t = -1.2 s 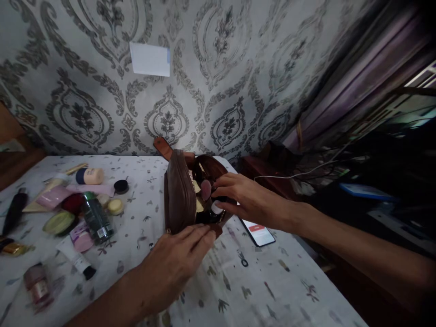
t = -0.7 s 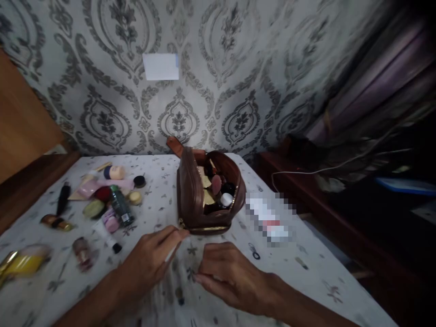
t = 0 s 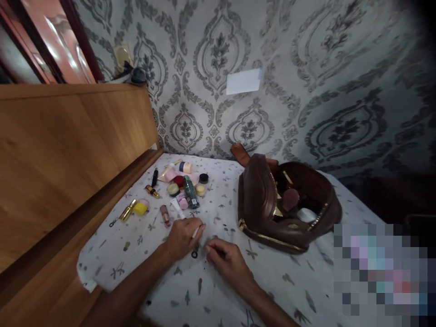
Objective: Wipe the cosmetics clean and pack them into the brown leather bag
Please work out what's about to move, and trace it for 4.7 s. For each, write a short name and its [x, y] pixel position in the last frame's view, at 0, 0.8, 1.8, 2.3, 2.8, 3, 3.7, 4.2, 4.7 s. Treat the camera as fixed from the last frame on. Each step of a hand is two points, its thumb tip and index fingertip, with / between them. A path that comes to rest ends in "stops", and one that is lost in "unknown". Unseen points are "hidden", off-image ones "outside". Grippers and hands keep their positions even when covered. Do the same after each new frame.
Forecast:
white wipe: [196, 232] [188, 218] [187, 215] [180, 207] [160, 176] [147, 177] [153, 201] [216, 223] [204, 229]
small jar with yellow lid: [141, 207] [141, 207] [141, 207] [141, 207] [141, 207] [141, 207] [156, 210] [219, 235] [212, 236]
left hand: [202, 224]/[201, 232] [187, 214]/[185, 209] [185, 207]/[188, 208] [177, 201]/[181, 201] [157, 172]/[160, 168] [144, 173]/[148, 171] [163, 201]/[161, 198] [223, 224]/[222, 222] [216, 214]/[214, 224]
right hand: [206, 245]/[208, 255] [207, 254]/[202, 255] [208, 245]/[208, 258] [206, 245]/[207, 259] [208, 248]/[208, 260] [207, 248]/[208, 261] [207, 248]/[206, 259] [215, 242]/[213, 232] [213, 245]/[215, 228]

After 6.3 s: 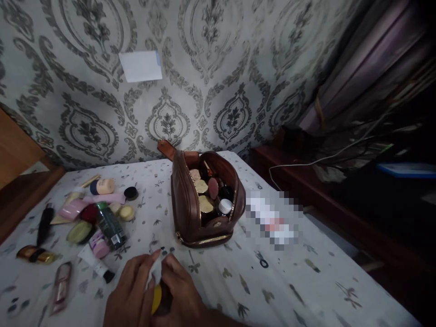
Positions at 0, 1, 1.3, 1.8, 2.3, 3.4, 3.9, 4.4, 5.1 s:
white wipe: [155, 271] hidden hidden hidden hidden [209, 252] [209, 253] [210, 250] [209, 249]
small jar with yellow lid: [157, 297] [223, 196] [212, 209] [207, 218] [206, 220] [202, 219] stops
left hand: [149, 281]/[160, 255] [199, 245]/[214, 232] [198, 243]/[214, 231] [199, 246]/[215, 232] [198, 251]/[215, 230] [201, 256]/[214, 231] [201, 256]/[215, 231] [202, 254]/[215, 228] [202, 252]/[215, 228]
right hand: [145, 303]/[149, 294] [223, 203]/[217, 189] [214, 213]/[212, 210] [211, 223]/[213, 219] [220, 216]/[220, 227] [214, 203]/[211, 209] unknown

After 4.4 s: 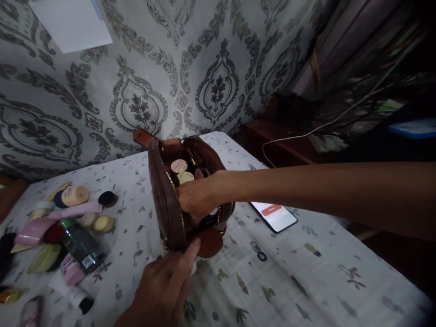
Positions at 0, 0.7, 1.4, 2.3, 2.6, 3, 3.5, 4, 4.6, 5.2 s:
white wipe: [194, 266] [193, 266] hidden hidden [38, 302] hidden hidden hidden [87, 284] [95, 279]
green translucent bottle: [82, 245] [82, 245] [82, 245] [82, 245] [82, 245] [82, 245] [82, 255] [110, 289] [112, 272] [115, 268]
left hand: [186, 269]/[198, 239] [186, 268]/[198, 239] [175, 300]/[185, 264] [114, 319]/[129, 297] [53, 305]/[76, 297] [78, 239]/[67, 252] [68, 266]/[70, 253] [96, 303]/[104, 277] [109, 269]/[103, 272] [112, 270]/[111, 262]

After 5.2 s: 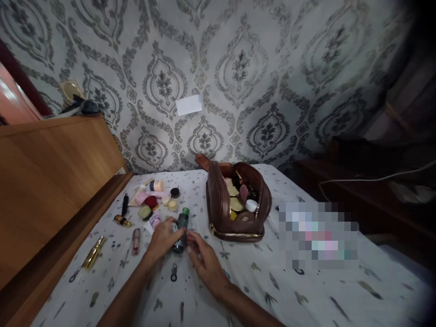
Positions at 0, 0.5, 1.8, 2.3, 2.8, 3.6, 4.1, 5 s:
white wipe: [173, 228] [182, 230] hidden [194, 263] hidden hidden hidden [164, 228]
green translucent bottle: [181, 231] [191, 239] [194, 230] [197, 228] [196, 246] [206, 250] [205, 254] [200, 256]
left hand: [183, 226]/[180, 225] [188, 228]/[183, 214] [191, 232]/[194, 227] [191, 226]/[199, 226] [191, 230]/[193, 237] [187, 236]/[188, 241] [186, 237]/[185, 241] [178, 224]/[181, 222]
right hand: [190, 248]/[187, 231] [194, 237]/[187, 227] [199, 247]/[202, 225] [203, 237]/[206, 212] [197, 237]/[195, 211] [216, 251]/[222, 253] [217, 251]/[226, 258] [212, 274]/[211, 255]

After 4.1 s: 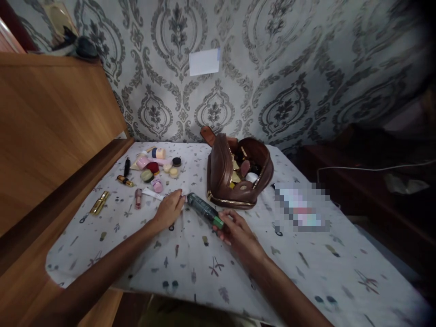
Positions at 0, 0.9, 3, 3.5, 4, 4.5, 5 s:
white wipe: hidden [169, 186] hidden hidden [207, 203] [199, 201] [178, 169]
green translucent bottle: [204, 211] [201, 211] [237, 139] [232, 142] [236, 140] [231, 143] [231, 143]
left hand: [187, 198]/[186, 201] [183, 183]/[185, 183] unknown
right hand: [216, 209]/[222, 217] [210, 225]/[210, 212] [233, 140]/[231, 137] [234, 145]/[227, 139] [235, 142]/[230, 141] [225, 153]/[214, 155] unknown

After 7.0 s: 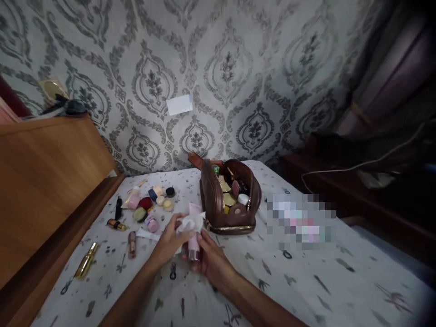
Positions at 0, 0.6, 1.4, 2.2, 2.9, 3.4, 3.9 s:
white wipe: [191, 223] [180, 223] [174, 222] [174, 223] [176, 226] [188, 233] [198, 239]
long pink tube with silver cap: [194, 232] [187, 251] [189, 246] [193, 251] [196, 248] [198, 239] [201, 230]
left hand: [189, 228]/[184, 217] [180, 223]/[176, 225] [176, 218]/[175, 211] [173, 217]/[175, 221] [179, 221]/[179, 216] [192, 233]/[187, 221] [197, 241]/[199, 227]
right hand: [195, 230]/[190, 226] [186, 250]/[181, 236] [187, 249]/[183, 232] [190, 246]/[185, 245] [194, 235]/[188, 237] [196, 233]/[192, 234] [201, 231]/[197, 228]

